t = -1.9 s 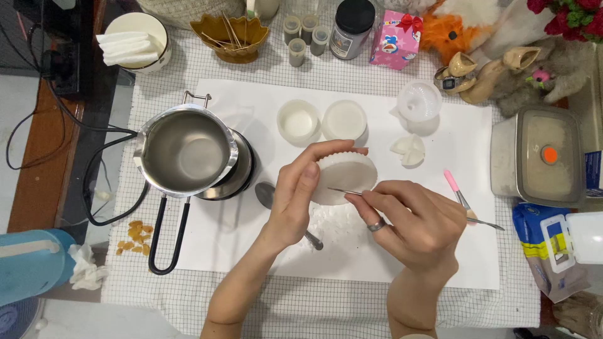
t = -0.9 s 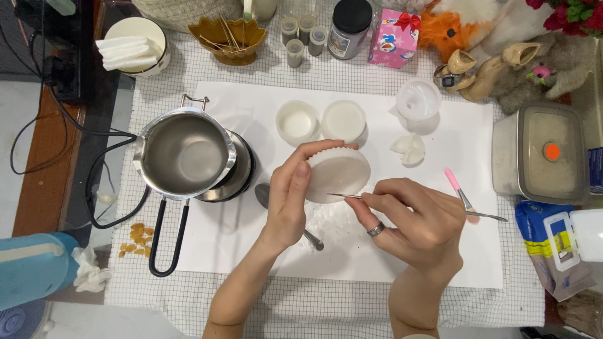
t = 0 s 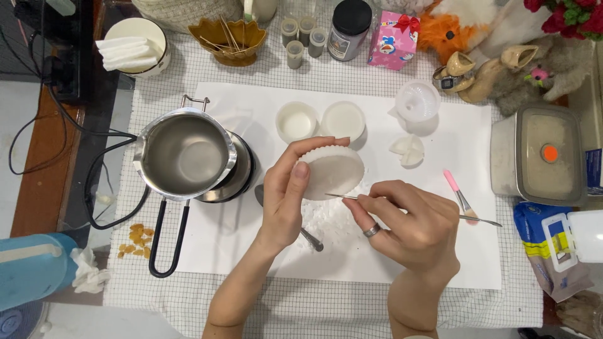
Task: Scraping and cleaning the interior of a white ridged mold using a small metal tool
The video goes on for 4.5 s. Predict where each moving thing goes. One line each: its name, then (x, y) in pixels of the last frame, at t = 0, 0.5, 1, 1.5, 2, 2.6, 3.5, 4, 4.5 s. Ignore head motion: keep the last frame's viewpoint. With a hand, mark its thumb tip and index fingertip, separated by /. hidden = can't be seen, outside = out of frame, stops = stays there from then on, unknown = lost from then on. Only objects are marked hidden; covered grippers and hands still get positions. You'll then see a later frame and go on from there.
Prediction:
white ridged round mold: (332, 172) (329, 171) (331, 173) (340, 175) (342, 184) (332, 168) (332, 163) (329, 162) (331, 155)
slim metal scraping tool: (413, 209) (411, 205) (412, 207) (425, 205) (416, 210) (434, 207) (422, 213) (439, 211) (434, 216)
left hand: (305, 162)/(334, 142) (304, 164)/(333, 141) (315, 170)/(336, 144) (325, 188)/(348, 147) (316, 193)/(349, 160) (343, 178)/(316, 132) (327, 171)/(321, 137) (323, 180)/(313, 126) (351, 191)/(309, 115)
right hand: (347, 192)/(364, 203) (350, 190)/(365, 198) (355, 184)/(368, 198) (369, 181)/(382, 198) (355, 190)/(370, 204) (388, 177)/(397, 187) (370, 182)/(374, 191) (390, 182)/(397, 195) (384, 195)/(390, 206)

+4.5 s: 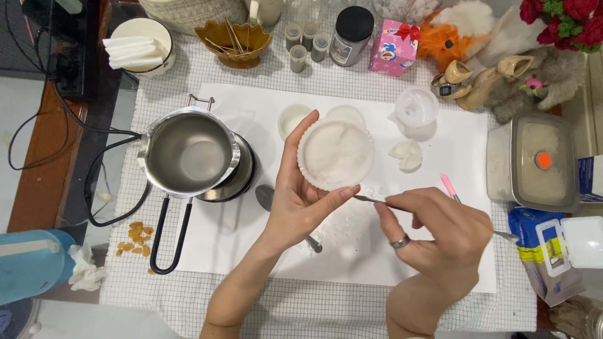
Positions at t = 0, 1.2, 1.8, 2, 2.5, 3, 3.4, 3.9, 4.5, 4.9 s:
white ridged round mold: (335, 154) (351, 173) (344, 180) (334, 173) (326, 177) (324, 180) (329, 186) (340, 196) (342, 202) (345, 204)
slim metal scraping tool: (433, 216) (431, 210) (404, 217) (419, 200) (454, 234) (389, 246) (390, 250) (391, 257) (393, 262) (395, 264)
left hand: (354, 190)/(314, 116) (315, 171)/(353, 130) (364, 199)/(350, 134) (345, 178)/(341, 134) (329, 167)/(334, 149) (345, 190)/(342, 146) (355, 202)/(351, 154) (365, 214)/(359, 162) (368, 220)/(362, 171) (368, 219)/(364, 174)
right hand: (386, 195)/(391, 206) (376, 195)/(402, 161) (388, 200)/(387, 199) (418, 206)/(407, 206) (425, 233)/(424, 214) (362, 227)/(370, 220) (364, 234)/(369, 223) (364, 234)/(371, 236) (370, 240)/(374, 244) (373, 241)/(378, 243)

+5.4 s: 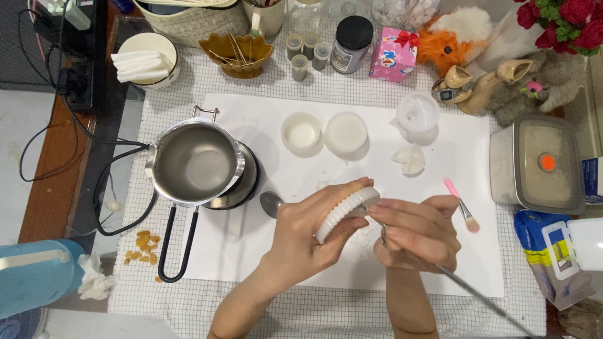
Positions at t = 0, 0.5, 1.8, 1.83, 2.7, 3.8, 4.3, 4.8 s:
white ridged round mold: (346, 211) (333, 192) (349, 206) (349, 206) (345, 209) (355, 210) (340, 202) (340, 203)
slim metal scraping tool: (438, 267) (402, 260) (391, 270) (391, 270) (398, 268) (458, 255) (394, 264) (381, 266)
left hand: (364, 217)/(369, 188) (349, 200)/(347, 161) (348, 209)/(363, 178) (348, 209)/(363, 178) (346, 203)/(363, 178) (359, 211)/(373, 184) (343, 196)/(355, 171) (341, 199)/(354, 174)
right hand: (391, 226)/(397, 236) (375, 233)/(372, 229) (374, 235)/(373, 249) (375, 239)/(376, 247) (377, 250)/(377, 246) (400, 216)/(397, 221) (368, 235)/(371, 232) (362, 242)/(363, 243)

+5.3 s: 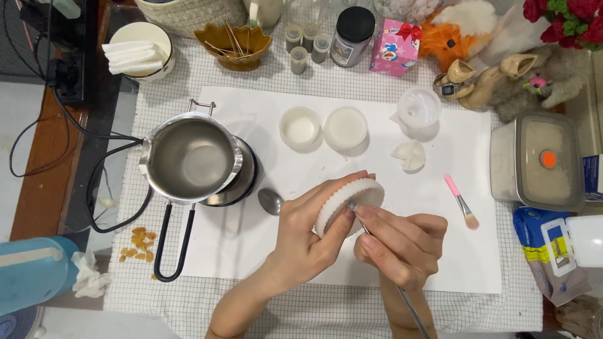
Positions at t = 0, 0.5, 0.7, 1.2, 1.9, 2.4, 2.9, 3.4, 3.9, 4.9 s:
white ridged round mold: (349, 205) (348, 215) (341, 203) (338, 208) (347, 212) (342, 206) (332, 206) (335, 211) (343, 214) (329, 206)
slim metal scraping tool: (389, 271) (466, 251) (413, 269) (395, 269) (403, 273) (445, 239) (407, 266) (400, 268) (407, 269) (397, 268)
left hand: (347, 204)/(366, 177) (355, 213)/(373, 189) (346, 197)/(358, 175) (341, 200)/(356, 178) (353, 208)/(369, 186) (347, 201)/(364, 179) (339, 196)/(354, 181) (342, 203)/(357, 186) (351, 207)/(365, 190) (335, 197)/(349, 183)
right hand: (373, 233)/(371, 244) (405, 212)/(394, 219) (389, 239)/(383, 234) (375, 242)/(371, 240) (382, 234)/(377, 237) (392, 212)/(384, 206) (383, 228)/(371, 230) (374, 237)/(372, 234) (385, 230)/(377, 231) (375, 235)/(367, 233)

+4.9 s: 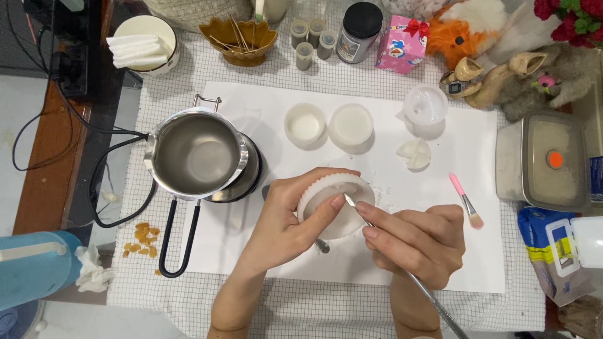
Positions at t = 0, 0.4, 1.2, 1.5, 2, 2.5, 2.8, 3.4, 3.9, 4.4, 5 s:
white ridged round mold: (336, 204) (340, 213) (342, 214) (340, 209) (341, 201) (349, 201) (359, 202) (354, 211) (342, 189) (347, 194) (358, 201)
slim metal scraping tool: (405, 267) (393, 269) (447, 258) (447, 264) (406, 267) (385, 268) (390, 267) (471, 246) (405, 263) (398, 263) (397, 272)
left hand: (343, 196)/(356, 181) (347, 205)/(362, 187) (346, 215)/(367, 194) (347, 200)/(363, 185) (345, 197)/(360, 174) (349, 198)/(364, 171) (358, 201)/(369, 174) (358, 211)/(374, 188) (345, 185)/(357, 161) (344, 192)/(359, 164) (352, 206)/(371, 173)
right hand: (383, 234)/(374, 232) (374, 246)/(373, 243) (389, 224)/(382, 218) (393, 217)/(387, 220) (374, 245)/(373, 229) (372, 238)/(366, 237) (383, 230)/(373, 236) (411, 204)/(393, 214) (389, 246)/(375, 218) (377, 257)/(368, 222) (373, 256)/(375, 242)

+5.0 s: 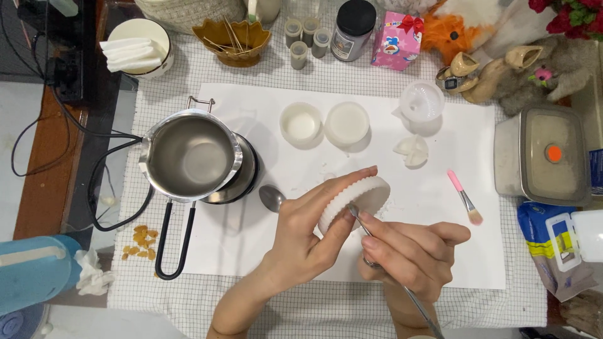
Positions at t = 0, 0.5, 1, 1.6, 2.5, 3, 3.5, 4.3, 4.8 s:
slim metal scraping tool: (396, 275) (447, 265) (433, 264) (394, 269) (386, 272) (396, 274) (394, 274) (421, 273) (411, 264)
left hand: (349, 208)/(367, 174) (355, 209)/(373, 181) (349, 197)/(364, 171) (344, 200)/(361, 170) (340, 204)/(362, 168) (340, 205)/(356, 169) (342, 211)/(359, 175) (357, 216)/(371, 180) (344, 193)/(361, 169)
right hand: (371, 259)/(373, 244) (409, 223)/(389, 225) (390, 211)/(378, 217) (376, 264)/(365, 227) (369, 248)/(361, 237) (376, 261)/(370, 246) (383, 256)/(368, 249) (410, 257)/(384, 230) (393, 223)/(375, 225)

